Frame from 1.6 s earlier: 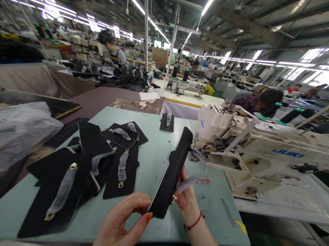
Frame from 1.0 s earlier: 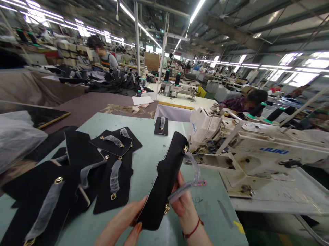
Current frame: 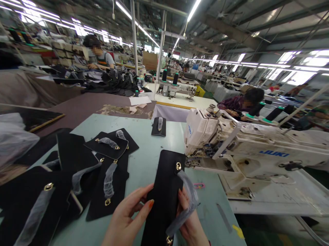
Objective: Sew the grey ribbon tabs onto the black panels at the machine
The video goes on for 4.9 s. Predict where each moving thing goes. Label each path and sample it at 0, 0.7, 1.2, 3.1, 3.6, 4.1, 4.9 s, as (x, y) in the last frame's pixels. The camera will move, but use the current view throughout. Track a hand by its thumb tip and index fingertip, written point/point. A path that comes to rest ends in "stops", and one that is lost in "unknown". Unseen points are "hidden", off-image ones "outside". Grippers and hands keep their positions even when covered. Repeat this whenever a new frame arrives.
black panel with grey wrapped handle: (164, 198) (164, 201) (163, 202) (171, 204) (184, 205) (164, 195) (169, 161)
black panel with grey wrapped handle: (107, 145) (107, 145) (107, 145) (107, 145) (107, 145) (107, 145) (119, 143)
left hand: (150, 203)/(152, 187) (153, 200)/(156, 191) (152, 199)/(153, 194) (166, 196)/(174, 193) outside/(202, 224) (122, 190)/(129, 181) (115, 140)/(117, 139)

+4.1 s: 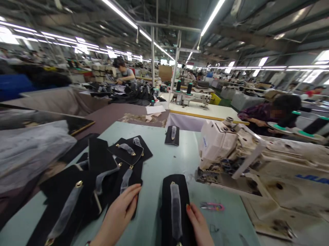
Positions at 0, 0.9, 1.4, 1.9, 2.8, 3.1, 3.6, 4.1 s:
black panel with grey wrapped handle: (175, 210) (181, 173) (181, 173) (181, 173) hidden hidden hidden hidden
black panel with grey wrapped handle: (126, 150) (135, 151) (158, 210) (165, 199) (185, 163) (185, 164) (186, 162) (186, 161)
left hand: (136, 198)/(142, 189) (133, 147)/(134, 146) (154, 208)/(156, 183) (165, 201)/(160, 191) (188, 162)/(185, 160) (186, 162)/(185, 163) (188, 174)/(186, 176) (187, 170)/(185, 172)
right hand: (185, 203)/(181, 201) (163, 217)/(162, 198) (166, 228)/(160, 208) (183, 213)/(184, 218) (201, 178)/(194, 192) (201, 179)/(194, 192) (201, 179)/(192, 190) (201, 174)/(191, 184)

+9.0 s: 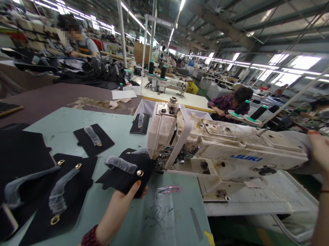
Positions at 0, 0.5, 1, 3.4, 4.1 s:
black panel with grey wrapped handle: (126, 173) (124, 175) (129, 177) (122, 174) (119, 181)
white sewing machine handwheel: hidden (308, 152) (315, 154) stops
left hand: (143, 181)/(144, 184) (143, 183)/(145, 187) (133, 194)/(137, 203) (136, 175)/(147, 161) (141, 180)/(146, 164)

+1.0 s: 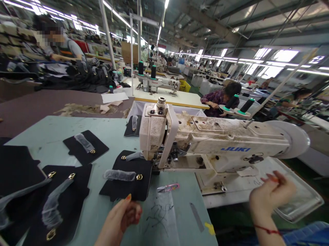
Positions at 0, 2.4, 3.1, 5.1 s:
black panel with grey wrapped handle: (126, 180) (119, 179) (116, 186) (120, 173)
left hand: (131, 197)/(136, 205) (133, 178)/(143, 162) (138, 182)/(143, 165) (141, 171)/(143, 162)
right hand: (253, 180)/(255, 173) (142, 178)/(143, 176) (152, 173)/(149, 184) (151, 178)/(146, 193)

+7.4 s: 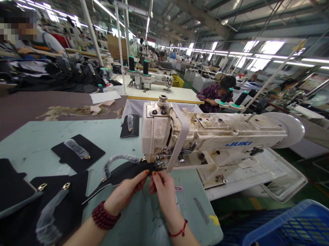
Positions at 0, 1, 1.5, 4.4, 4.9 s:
black panel with grey wrapped handle: (122, 175) (121, 175) (121, 177) (132, 200) (130, 198)
left hand: (148, 171)/(147, 182) (149, 165)/(145, 176) (148, 165)/(148, 174) (157, 185)/(160, 186) (149, 164)/(152, 161)
right hand: (153, 171)/(151, 179) (176, 180)/(171, 188) (227, 173)/(223, 173) unknown

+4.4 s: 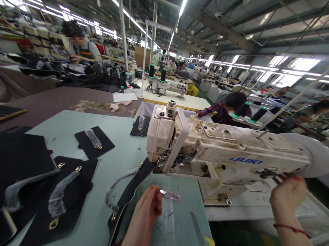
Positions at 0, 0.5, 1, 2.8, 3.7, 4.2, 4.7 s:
black panel with grey wrapped handle: (129, 195) (127, 193) (137, 202) (137, 212) (142, 195) (143, 185) (142, 184)
left hand: (155, 187)/(158, 188) (151, 165)/(154, 162) (150, 167)/(149, 171) (141, 191)/(146, 181) unknown

